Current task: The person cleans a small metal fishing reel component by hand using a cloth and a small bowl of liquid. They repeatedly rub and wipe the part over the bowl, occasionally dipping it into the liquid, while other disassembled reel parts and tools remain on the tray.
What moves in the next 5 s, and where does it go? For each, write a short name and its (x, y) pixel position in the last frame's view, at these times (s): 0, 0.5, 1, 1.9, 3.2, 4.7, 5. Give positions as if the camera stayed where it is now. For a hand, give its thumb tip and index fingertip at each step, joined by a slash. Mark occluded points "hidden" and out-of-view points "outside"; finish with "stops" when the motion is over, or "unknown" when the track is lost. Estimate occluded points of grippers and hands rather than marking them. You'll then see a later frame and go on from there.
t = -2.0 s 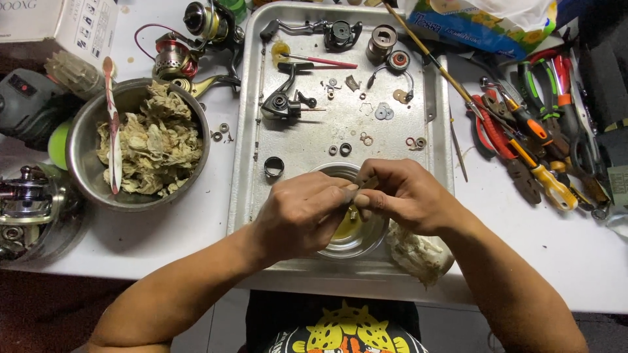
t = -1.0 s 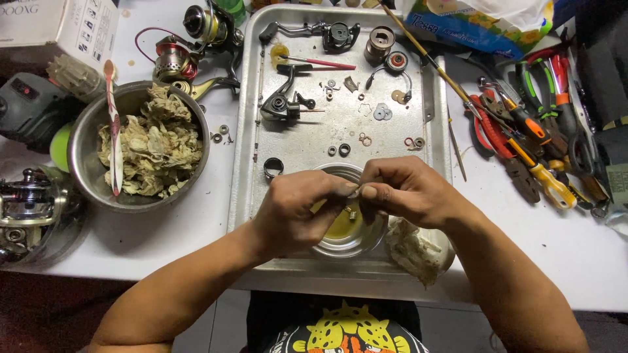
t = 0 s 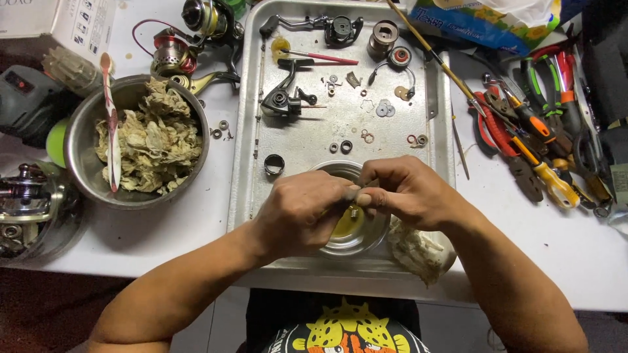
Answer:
left hand: (352, 199)/(355, 205) (351, 198)/(357, 206) (354, 198)/(357, 204) (353, 195)/(356, 201) (356, 197)/(355, 205) (354, 194)/(355, 185) (354, 197)/(357, 194)
right hand: (354, 198)/(357, 206) (355, 202)/(361, 209) (350, 206)/(356, 210) (348, 206)/(359, 204) (349, 209)/(364, 202) (372, 185)/(373, 201) (357, 192)/(363, 202)

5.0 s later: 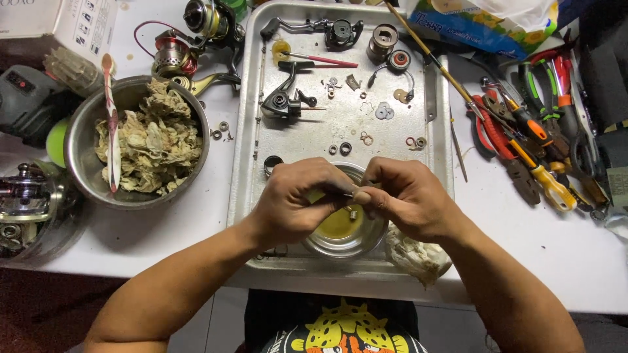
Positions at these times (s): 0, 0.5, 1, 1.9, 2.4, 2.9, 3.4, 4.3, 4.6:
small folded piece of abrasive cloth: (362, 186) (361, 194) (364, 195) (367, 191) (370, 193) (370, 194) (361, 195) (353, 196) (355, 198)
left hand: (353, 198)/(356, 195) (351, 199)/(355, 200) (354, 199)/(356, 205) (349, 198)/(350, 204) (353, 199)/(357, 194) (357, 210)/(360, 206) (357, 216)/(359, 211) (355, 214)/(355, 214) (353, 212)/(353, 214)
right hand: (356, 193)/(362, 203) (356, 200)/(366, 208) (350, 209)/(360, 212) (351, 204)/(357, 212) (370, 195)/(370, 206) (357, 204)/(358, 200) (362, 194)/(360, 207) (356, 199)/(357, 205) (356, 201)/(357, 209)

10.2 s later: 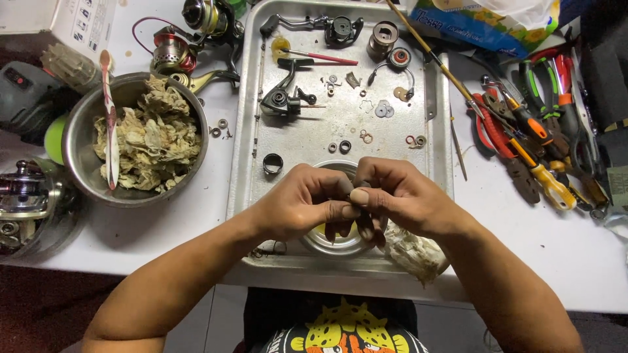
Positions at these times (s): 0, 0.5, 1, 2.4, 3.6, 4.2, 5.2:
small metal reel part: (347, 199) (351, 199) (348, 197) (351, 197) (348, 192) (351, 187) (358, 197)
small folded piece of abrasive cloth: (358, 191) (363, 197) (358, 192) (369, 193) (362, 190) (368, 182) (369, 196)
left hand: (358, 210)/(357, 214) (357, 211)/(356, 215) (357, 209)/(358, 213) (353, 205)/(358, 198) (349, 192)/(354, 191) (350, 188)/(355, 183) (352, 197)/(360, 195)
right hand: (353, 197)/(356, 208) (358, 206)/(362, 210) (355, 198)/(360, 208) (369, 192)/(372, 197) (357, 195)/(370, 202) (373, 180)/(376, 194) (356, 202)/(376, 202)

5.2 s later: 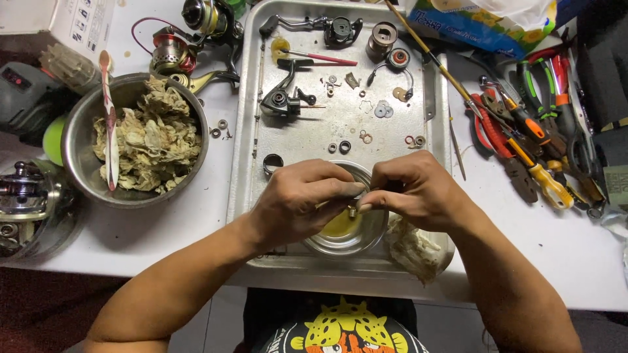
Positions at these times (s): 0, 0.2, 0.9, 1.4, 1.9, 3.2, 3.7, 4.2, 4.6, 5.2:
small folded piece of abrasive cloth: (369, 196) (374, 197) (370, 204) (367, 203) (366, 203) (367, 206) (361, 208) (357, 212) (363, 205) (361, 206)
right hand: (357, 202)/(376, 202) (366, 207)/(383, 211) (365, 207)/(383, 215) (365, 202)/(384, 213) (363, 202)/(380, 210) (360, 205)/(370, 208) (364, 200)/(373, 202) (354, 212)/(367, 215) (358, 204)/(369, 203) (362, 204)/(377, 210)

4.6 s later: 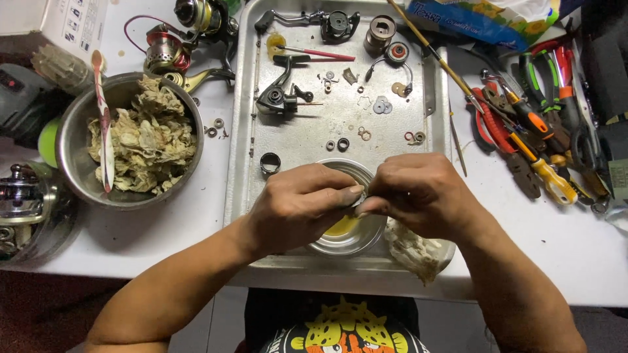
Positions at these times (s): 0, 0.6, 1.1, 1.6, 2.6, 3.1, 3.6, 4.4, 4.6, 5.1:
small metal reel part: (357, 199) (354, 195) (358, 193) (357, 198) (370, 197) (345, 183) (343, 183) (345, 180) (342, 183) (326, 169)
small folded piece of abrasive cloth: (361, 204) (358, 205) (354, 204) (367, 182) (375, 201) (387, 175) (377, 177) (387, 161) (394, 151) (409, 119)
left hand: (355, 198)/(361, 199) (350, 198)/(355, 196) (351, 192)/(357, 191) (350, 193)/(358, 197) (367, 194)/(372, 198) (347, 185)/(352, 182) (343, 183)/(349, 177) (343, 187)/(350, 180) (340, 187)/(343, 181) (327, 174)/(329, 166)
right hand: (355, 203)/(367, 202) (359, 204)/(375, 209) (355, 205)/(367, 209) (372, 171)/(382, 181) (369, 205)/(379, 209) (385, 165)/(401, 186) (374, 173)/(382, 160) (387, 136)/(377, 142) (395, 129)/(381, 132) (405, 107)/(390, 102)

